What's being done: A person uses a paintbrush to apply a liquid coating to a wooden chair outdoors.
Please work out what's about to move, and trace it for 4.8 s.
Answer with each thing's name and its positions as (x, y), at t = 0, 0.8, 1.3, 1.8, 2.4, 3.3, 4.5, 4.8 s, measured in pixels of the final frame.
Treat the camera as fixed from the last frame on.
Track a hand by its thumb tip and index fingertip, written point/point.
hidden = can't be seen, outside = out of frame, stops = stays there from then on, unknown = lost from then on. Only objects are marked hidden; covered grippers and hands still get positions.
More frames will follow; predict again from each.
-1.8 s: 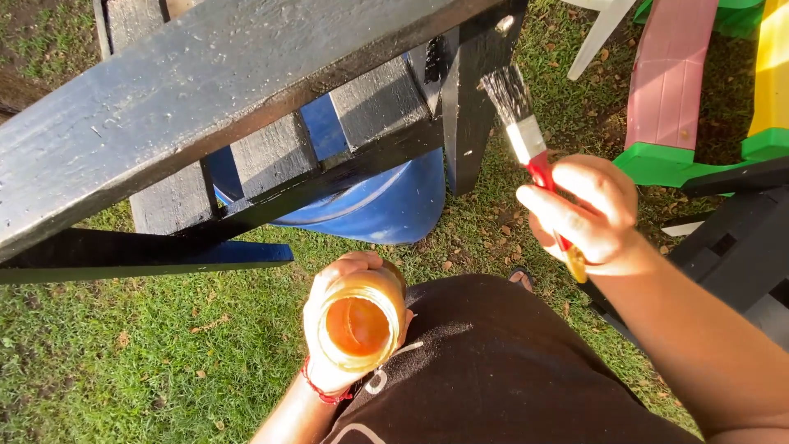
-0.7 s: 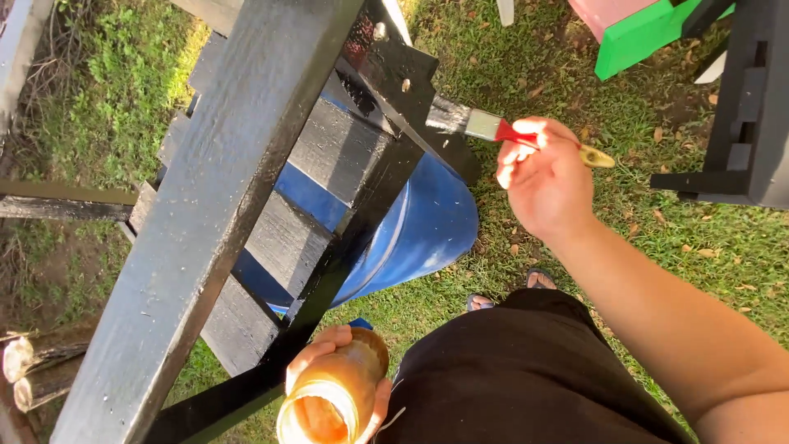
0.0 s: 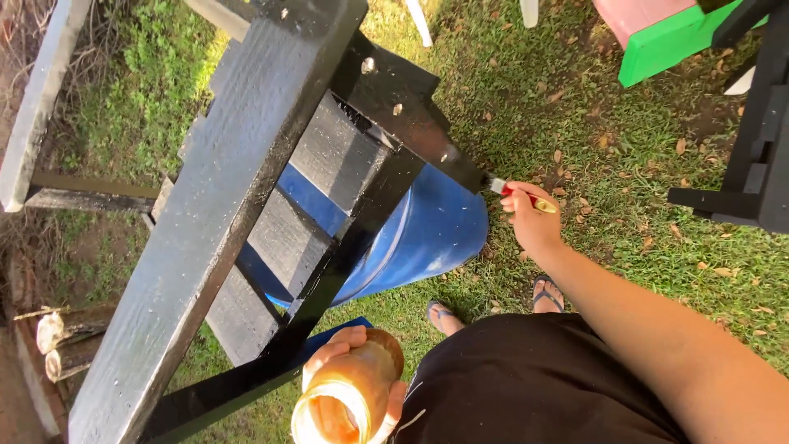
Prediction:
red-handled paintbrush: (513, 192) (479, 182) (470, 168) (445, 115) (456, 141) (479, 166) (495, 176) (504, 191)
glass jar of amber varnish: (345, 390) (288, 387) (298, 388) (286, 385) (275, 373) (281, 356) (294, 355) (290, 356)
left hand: (400, 387)/(343, 343) (336, 388)/(298, 345) (345, 394)/(307, 347) (335, 390)/(296, 343) (326, 377)/(287, 333) (327, 366)/(286, 323) (324, 371)/(283, 330) (318, 378)/(278, 331)
right hand: (514, 188)/(504, 181) (477, 180)/(466, 173) (473, 164)/(461, 157) (468, 123)/(462, 109) (472, 141)/(460, 134) (489, 164)/(471, 162) (499, 170)/(489, 167) (506, 190)/(496, 186)

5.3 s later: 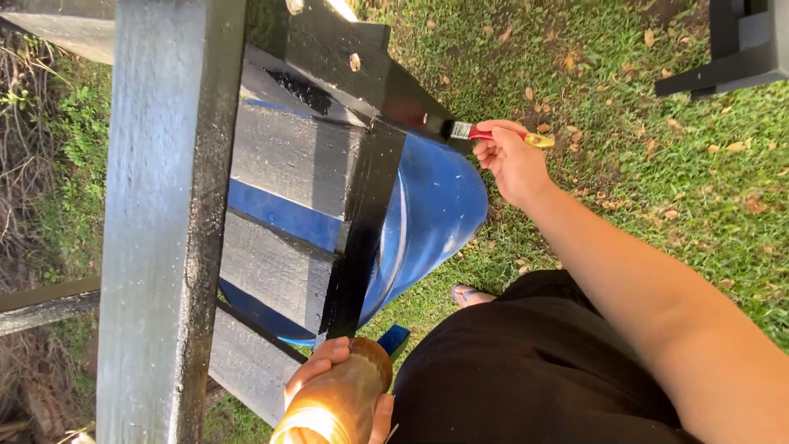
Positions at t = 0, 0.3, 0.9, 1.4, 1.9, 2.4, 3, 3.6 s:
red-handled paintbrush: (488, 134) (495, 118) (500, 148) (507, 127) (499, 144) (516, 139) (491, 148) (498, 141)
glass jar of amber varnish: (335, 398) (336, 379) (353, 361) (361, 357) (368, 355) (367, 356) (360, 353) (359, 345)
left hand: (384, 394)/(328, 358) (379, 388)/(324, 353) (390, 385)/(333, 344) (396, 389)/(342, 341) (401, 386)/(350, 337) (400, 387)/(348, 341) (397, 374)/(346, 336) (395, 363)/(349, 325)
right hand: (490, 128)/(477, 125) (499, 112)/(493, 112) (499, 147)/(490, 141) (515, 120)/(503, 121) (499, 141)/(490, 139) (512, 145)/(505, 138) (488, 147)/(479, 141) (496, 137)/(484, 138)

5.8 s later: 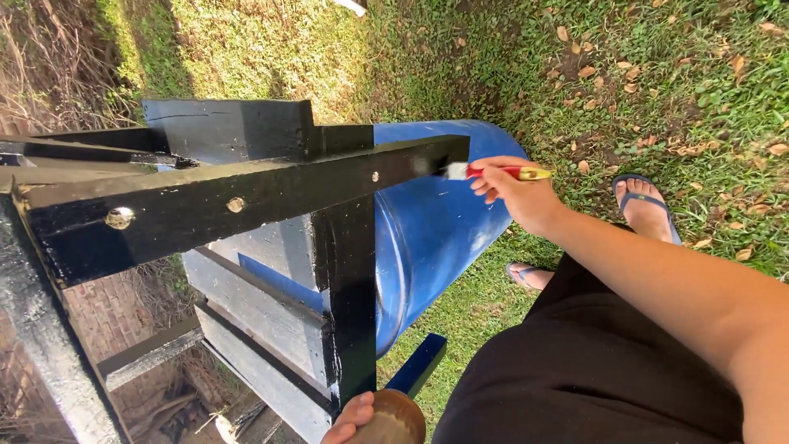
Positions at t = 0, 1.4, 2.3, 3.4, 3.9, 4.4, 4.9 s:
red-handled paintbrush: (486, 171) (487, 159) (487, 131) (451, 145) (496, 145) (488, 193) (442, 186)
glass jar of amber varnish: (390, 421) (402, 435) (406, 436) hidden hidden (406, 433) (394, 429)
left hand: outside/(345, 421) outside/(359, 433) outside/(360, 436) unknown
right hand: (483, 174)/(471, 168) (487, 150)/(476, 152) (487, 123)/(481, 127) (454, 143)/(434, 137) (500, 145)/(489, 140) (489, 197)/(478, 188) (450, 185)/(427, 182)

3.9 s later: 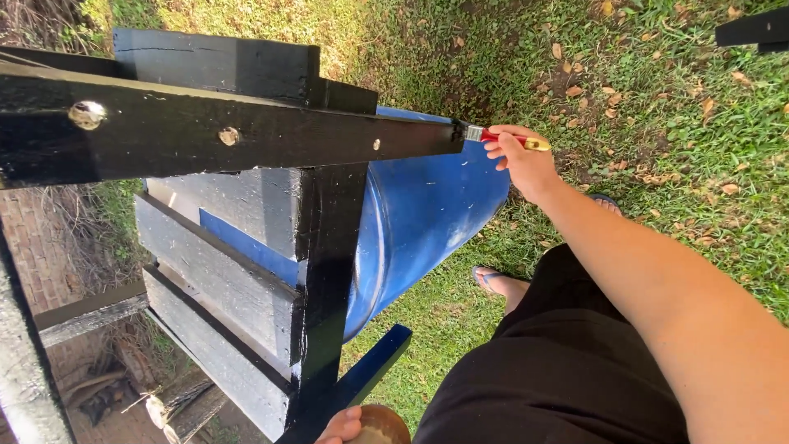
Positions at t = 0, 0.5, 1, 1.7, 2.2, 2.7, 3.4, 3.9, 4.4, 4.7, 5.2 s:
red-handled paintbrush: (496, 137) (484, 183) (449, 162) (480, 144) (426, 124) (496, 134) (344, 138) (323, 131) (405, 115) (440, 147) hidden
glass jar of amber varnish: hidden (371, 422) (364, 415) (357, 412) (352, 407) (352, 405) outside outside outside outside outside
right hand: (499, 137)/(489, 132) (486, 186)/(474, 176) (458, 162)/(433, 156) (482, 143)/(468, 138) (459, 122)/(428, 111) (498, 131)/(485, 131) (358, 131)/(332, 119) (364, 102)/(329, 102) (422, 110)/(403, 114) (438, 140)/(431, 143) unknown

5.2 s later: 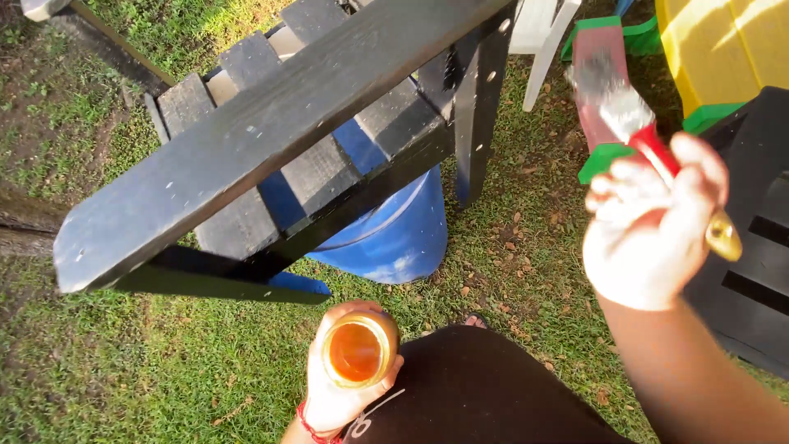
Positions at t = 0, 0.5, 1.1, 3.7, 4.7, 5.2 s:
red-handled paintbrush: (653, 150) (432, 351) (433, 389) (632, 361) (661, 121) hidden
glass jar of amber varnish: (359, 345) (425, 442) outside (688, 430) (686, 166) (600, 50)
left hand: (398, 364)/(368, 310) outside/(412, 431) outside (398, 407)/(385, 383) (730, 172)/(689, 137) (626, 62)/(597, 31)
right hand: (696, 173)/(683, 143) (458, 370)/(441, 358) (494, 436)/(462, 417) (707, 397)/(660, 397) (685, 128)/(664, 129) unknown

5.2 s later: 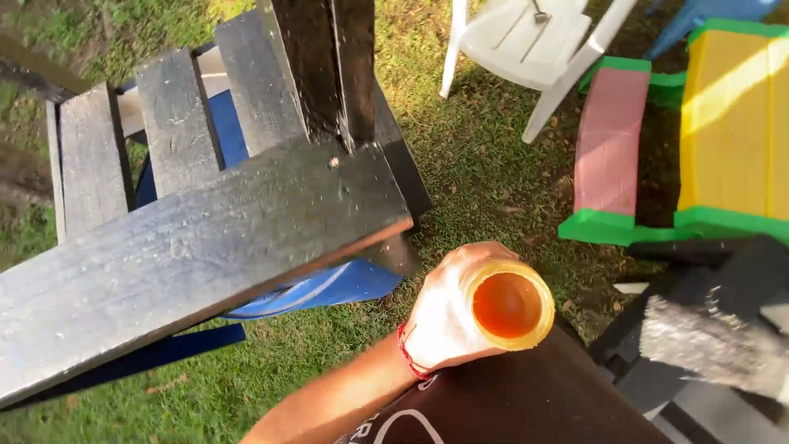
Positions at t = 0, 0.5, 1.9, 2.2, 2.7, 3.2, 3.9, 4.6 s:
red-handled paintbrush: hidden hidden (693, 143) (692, 137) (629, 132) (502, 198) (458, 198) (496, 176)
glass jar of amber varnish: (507, 302) (571, 182) (613, 227) (624, 223) (585, 260) (561, 337) (554, 356) (570, 365)
left hand: (524, 344)/(515, 265) (614, 178)/(565, 153) (659, 215)/(581, 207) (667, 209)/(594, 204) (623, 243)/(547, 242) (585, 301)/(525, 315) (574, 315)/(522, 339) (588, 316)/(535, 345)

